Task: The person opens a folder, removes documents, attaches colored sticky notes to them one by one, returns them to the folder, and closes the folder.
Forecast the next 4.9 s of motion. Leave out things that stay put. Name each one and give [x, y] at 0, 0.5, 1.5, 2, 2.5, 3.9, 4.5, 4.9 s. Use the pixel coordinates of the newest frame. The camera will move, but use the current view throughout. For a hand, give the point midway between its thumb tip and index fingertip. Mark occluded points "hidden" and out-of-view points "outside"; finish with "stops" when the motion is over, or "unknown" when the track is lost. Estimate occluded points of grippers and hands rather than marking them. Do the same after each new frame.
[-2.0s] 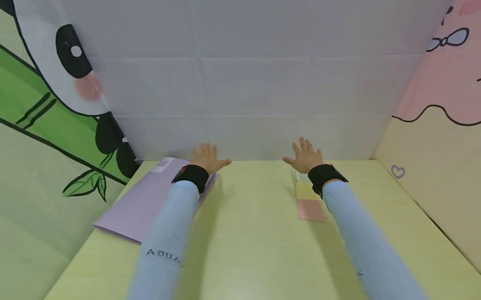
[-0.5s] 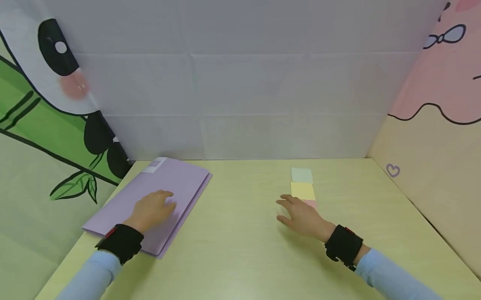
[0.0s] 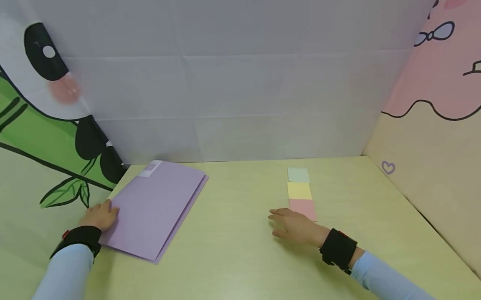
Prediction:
purple folder: [153, 210] [161, 209] [215, 220] [230, 222] [237, 221] [247, 229] stops
left hand: [109, 203] [122, 205] [178, 217] [194, 219] [201, 225] [230, 270] [241, 272] [242, 270]
right hand: [264, 224] [263, 226] [254, 225] [248, 228] [257, 228] [267, 236] [267, 224] [277, 218]

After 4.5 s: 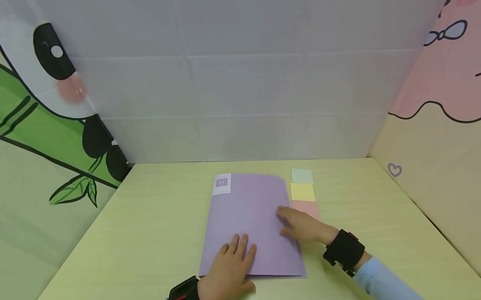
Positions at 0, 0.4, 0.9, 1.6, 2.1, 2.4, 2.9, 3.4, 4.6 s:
purple folder: [252, 223] [252, 224] [252, 224] [252, 221] [251, 221] [250, 221] [246, 222] [216, 227] [204, 223]
left hand: [249, 265] [250, 263] [249, 255] [248, 250] [247, 248] [244, 247] [222, 239] [194, 238] [121, 242]
right hand: [273, 219] [283, 213] [288, 222] [282, 221] [270, 232] unknown

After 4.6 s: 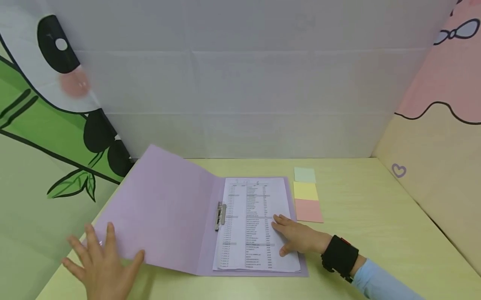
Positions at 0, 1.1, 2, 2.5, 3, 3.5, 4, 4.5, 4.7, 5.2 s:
left hand: [120, 238] [141, 250] [206, 219] [208, 219] [208, 219] [209, 219] [209, 219] [215, 215] stops

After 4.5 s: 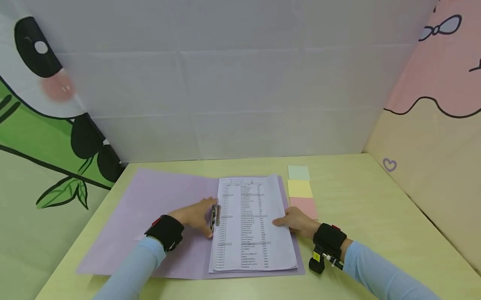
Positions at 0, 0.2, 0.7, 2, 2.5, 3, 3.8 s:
left hand: [209, 216] [213, 215] [213, 216] [211, 213] [207, 205] [206, 191] unknown

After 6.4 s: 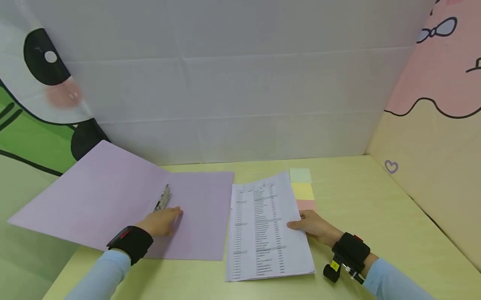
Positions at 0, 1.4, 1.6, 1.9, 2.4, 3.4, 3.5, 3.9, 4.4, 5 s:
purple folder: [143, 207] [114, 198] stops
stack of printed documents: [267, 227] [259, 233] stops
pink sticky note pad: [307, 205] [307, 205] [307, 205] [307, 205] [307, 205] [307, 205] [302, 209] [300, 209] [301, 207] [296, 196]
left hand: [171, 224] [144, 214] unknown
right hand: [278, 221] [271, 226] [272, 226] [273, 226] [282, 224] [302, 200] [300, 202] [297, 205] [298, 207] [296, 192]

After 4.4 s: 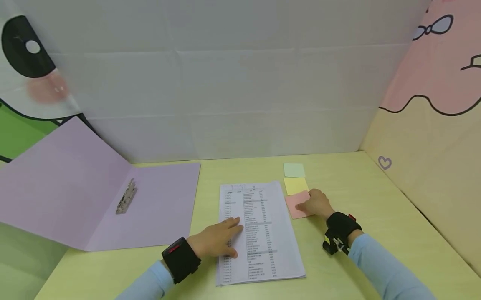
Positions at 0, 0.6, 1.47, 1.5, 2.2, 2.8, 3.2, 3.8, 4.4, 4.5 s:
pink sticky note pad: [298, 205] [294, 194] [248, 202] [248, 202] [249, 202] [253, 203] [254, 204] [255, 208] [255, 211] [255, 212]
left hand: [234, 239] [237, 214] [236, 184] [237, 184] [241, 182] [246, 182] [247, 182] [251, 198] stops
right hand: [295, 204] [293, 189] [255, 198] [255, 199] [250, 211] [246, 215] [248, 206] [251, 198] [252, 206] [253, 206]

